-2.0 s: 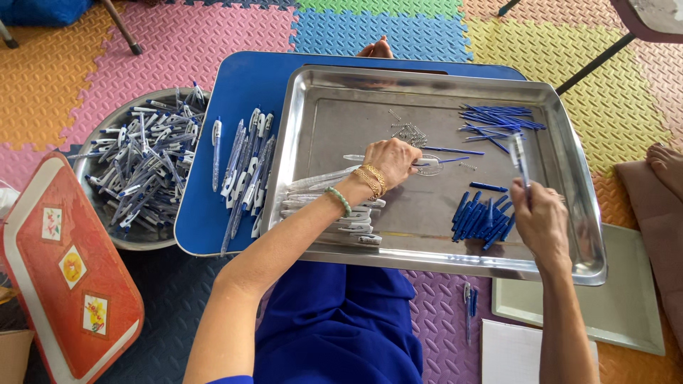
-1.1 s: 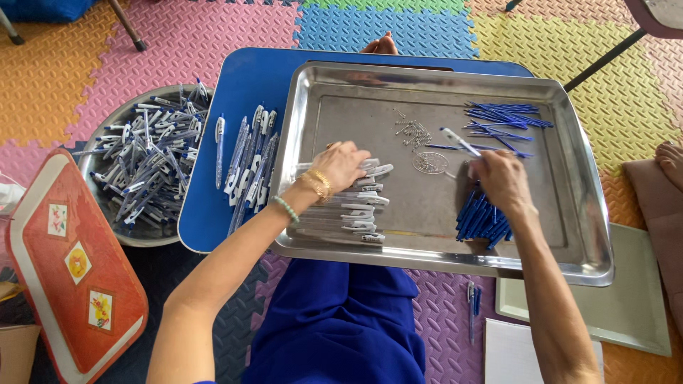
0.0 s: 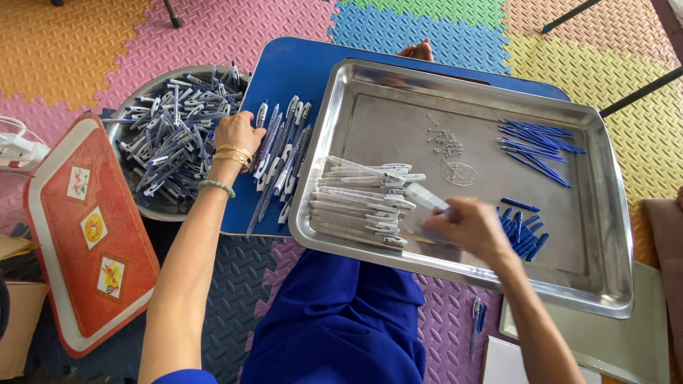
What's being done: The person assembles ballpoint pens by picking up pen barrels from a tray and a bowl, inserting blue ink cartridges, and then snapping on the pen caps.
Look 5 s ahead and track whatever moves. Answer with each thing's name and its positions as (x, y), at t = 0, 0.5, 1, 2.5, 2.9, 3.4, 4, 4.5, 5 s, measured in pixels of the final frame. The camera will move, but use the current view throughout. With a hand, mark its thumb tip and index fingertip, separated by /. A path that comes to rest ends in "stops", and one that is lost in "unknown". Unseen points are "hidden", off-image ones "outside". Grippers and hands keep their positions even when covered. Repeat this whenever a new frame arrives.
blue and white ballpoint pen: (432, 203) (444, 198) (503, 160) (496, 172) (484, 152) (537, 190) (568, 154) (583, 150) (600, 153)
clear pen with white clip: (257, 126) (251, 122) (367, 173) (403, 223) (405, 241) (401, 245) (412, 184) (426, 126) (369, 156)
thin blue ink refill: hidden hidden hidden hidden hidden (447, 197) (505, 166) (517, 164) (537, 162)
blue pen plunger: hidden hidden hidden (432, 180) (446, 192) hidden hidden hidden hidden
left hand: (260, 130)/(252, 121) (260, 118)/(254, 107) (378, 169)/(383, 156) (413, 224)/(424, 201) (417, 244)/(436, 199) (413, 242)/(434, 207) (421, 191)/(432, 184) (441, 145)/(432, 152) (366, 145)/(371, 150)
right hand: (429, 223)/(437, 217) (457, 206)/(457, 199) (496, 166)/(467, 176) (462, 173)/(447, 165) (462, 165)/(455, 182) (524, 201)/(530, 221) (544, 152)/(534, 162) (558, 150)/(547, 160) (574, 156)/(568, 163)

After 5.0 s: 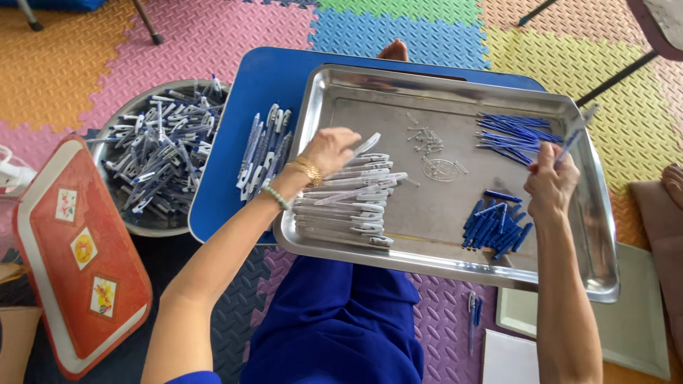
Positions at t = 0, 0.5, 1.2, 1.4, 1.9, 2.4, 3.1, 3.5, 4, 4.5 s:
blue and white ballpoint pen: (571, 139) (450, 138) (496, 191) (484, 189) (485, 194) (461, 203) (426, 203) (428, 205) (395, 252) (445, 161)
clear pen with white clip: hidden hidden hidden hidden (256, 159) (276, 176) (346, 210) (350, 211) (364, 203) (372, 216)
left hand: (344, 146)/(349, 151) (338, 161)/(334, 149) (267, 159)/(260, 148) (274, 162)/(263, 144) (273, 172)/(266, 165) (288, 160)/(296, 143) (350, 185)/(372, 184) (355, 187)/(374, 187) (365, 186)/(383, 186) (385, 198)/(397, 208)
right hand: (546, 143)/(542, 150) (439, 157)/(439, 151) (495, 185)/(464, 193) (479, 187)/(452, 196) (480, 189)/(456, 198) (425, 197)/(427, 194) (375, 191)/(383, 191) (380, 192)/(388, 192) (365, 211)/(370, 219) (410, 172)/(401, 183)

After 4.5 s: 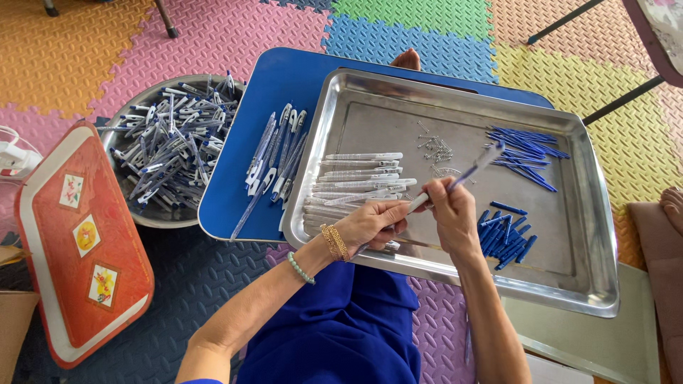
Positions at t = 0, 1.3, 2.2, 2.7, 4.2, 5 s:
blue and white ballpoint pen: (470, 171) (554, 151) (585, 173) (568, 188) (470, 222) (460, 241)
clear pen with white clip: (393, 221) (404, 167) (366, 153) stops
clear pen with white clip: hidden hidden hidden (258, 154) (388, 230) (385, 232)
thin blue ink refill: hidden (505, 175) (517, 186) (525, 201) stops
left hand: (408, 203)/(419, 214) (421, 175)/(421, 174) (349, 140)/(359, 138) (268, 157)/(257, 162) (392, 238)/(404, 208) (391, 235)/(396, 207)
right hand: (435, 179)/(424, 190) (529, 161)/(519, 167) (576, 170)/(546, 172) (560, 180)/(530, 186) (416, 215)/(424, 214) (397, 217)/(408, 220)

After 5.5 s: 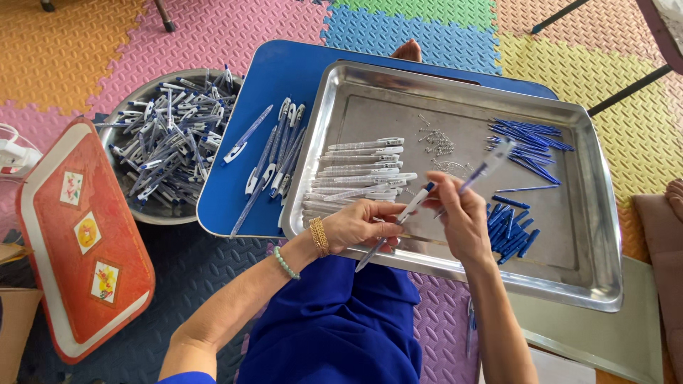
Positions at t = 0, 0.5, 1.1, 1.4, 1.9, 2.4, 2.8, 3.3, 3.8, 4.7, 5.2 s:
blue and white ballpoint pen: (477, 176) (559, 153) (524, 173) (534, 145) (524, 140) (513, 136) (576, 135) (573, 167) (427, 163) (481, 216) (473, 223)
clear pen with white clip: (395, 227) (394, 242) (404, 221) (407, 181) (406, 129) (362, 139) stops
clear pen with white clip: (248, 133) (248, 133) (248, 133) (248, 133) (248, 133) (248, 133) (248, 133) (243, 133) (342, 179) (390, 218) (390, 224)
thin blue ink refill: hidden (453, 192) (459, 180) (475, 167) (488, 166) (460, 166) (519, 155) hidden hidden hidden hidden
blue pen plunger: (429, 187) (500, 171) hidden hidden hidden hidden hidden hidden hidden hidden hidden
left hand: (402, 232)/(412, 208) (402, 245)/(419, 218) (410, 222)/(427, 201) (406, 189)/(421, 178) (406, 126)/(412, 131) (447, 183)/(444, 162) (428, 140)/(422, 148) (235, 141)/(236, 144) (368, 188)/(356, 175) (401, 223)/(408, 203) (404, 227)/(409, 202)
right hand: (445, 179)/(427, 176) (539, 154)/(524, 160) (492, 188)/(481, 185) (509, 149)/(499, 157) (510, 151)/(504, 155) (484, 150)/(475, 156) (556, 140)/(552, 148) (555, 163)/(530, 175) (407, 180)/(385, 170) (423, 209)/(427, 207) (406, 213)/(415, 209)

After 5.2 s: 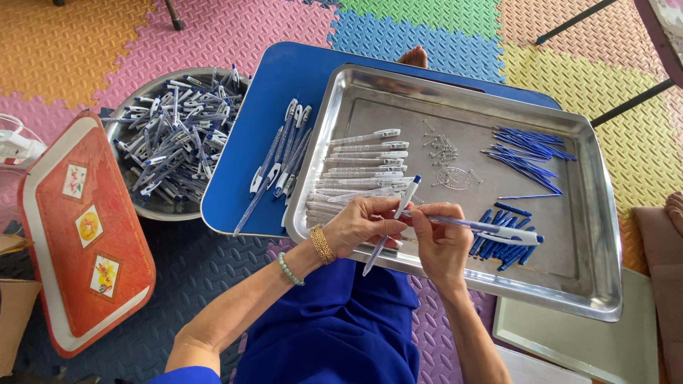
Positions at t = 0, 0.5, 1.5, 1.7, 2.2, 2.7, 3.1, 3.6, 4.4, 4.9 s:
blue and white ballpoint pen: (475, 226) (485, 209) (550, 204) (502, 185) (521, 169) (514, 175) (542, 167) (638, 179) (479, 228) (471, 203)
clear pen with white clip: (392, 225) (390, 230) (394, 232) (418, 190) (429, 130) (371, 151) stops
clear pen with white clip: hidden hidden hidden hidden hidden hidden hidden hidden (321, 145) (408, 235)
thin blue ink refill: hidden hidden hidden hidden (472, 173) (477, 186) (489, 179) (525, 177) hidden hidden
left hand: (406, 229)/(411, 204) (401, 232)/(407, 209) (408, 238)/(424, 214) (422, 193)/(431, 193) (435, 138)/(436, 142) (372, 172)/(375, 167) (448, 180)/(436, 181) (291, 139)/(284, 137) (319, 131)/(319, 123) (388, 252)/(406, 222)
right hand: (408, 214)/(417, 211) (461, 193)/(438, 197) (529, 215)/(530, 213) (475, 196)/(452, 190) (492, 186)/(486, 189) (500, 186)/(501, 195) (520, 182)/(518, 187) (595, 184)/(575, 189) (468, 211)/(442, 233) (443, 203)/(428, 210)

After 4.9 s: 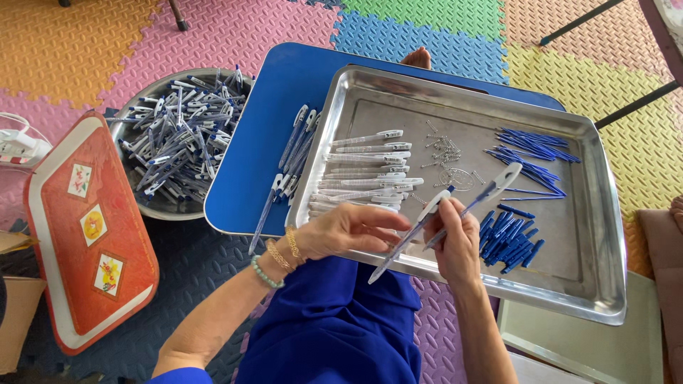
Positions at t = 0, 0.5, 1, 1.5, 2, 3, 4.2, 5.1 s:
blue and white ballpoint pen: (475, 203) (483, 234) (481, 239) (487, 251) (460, 192) (549, 193) (555, 163) (497, 187)
clear pen with white clip: (411, 235) (396, 234) (396, 240) (391, 242) (395, 256) (385, 261) (414, 139) (370, 160)
left hand: (391, 250)/(410, 221) (403, 237)/(413, 215) (407, 244)/(413, 215) (401, 243)/(409, 222) (411, 259)/(425, 224) (400, 259)/(416, 230) (425, 136)/(424, 142) (303, 158)/(299, 140)
right hand: (446, 202)/(431, 210) (422, 224)/(427, 222) (412, 227)/(419, 224) (433, 225)/(423, 227) (442, 206)/(425, 215) (523, 203)/(513, 215) (518, 181)/(511, 178) (500, 197)/(499, 193)

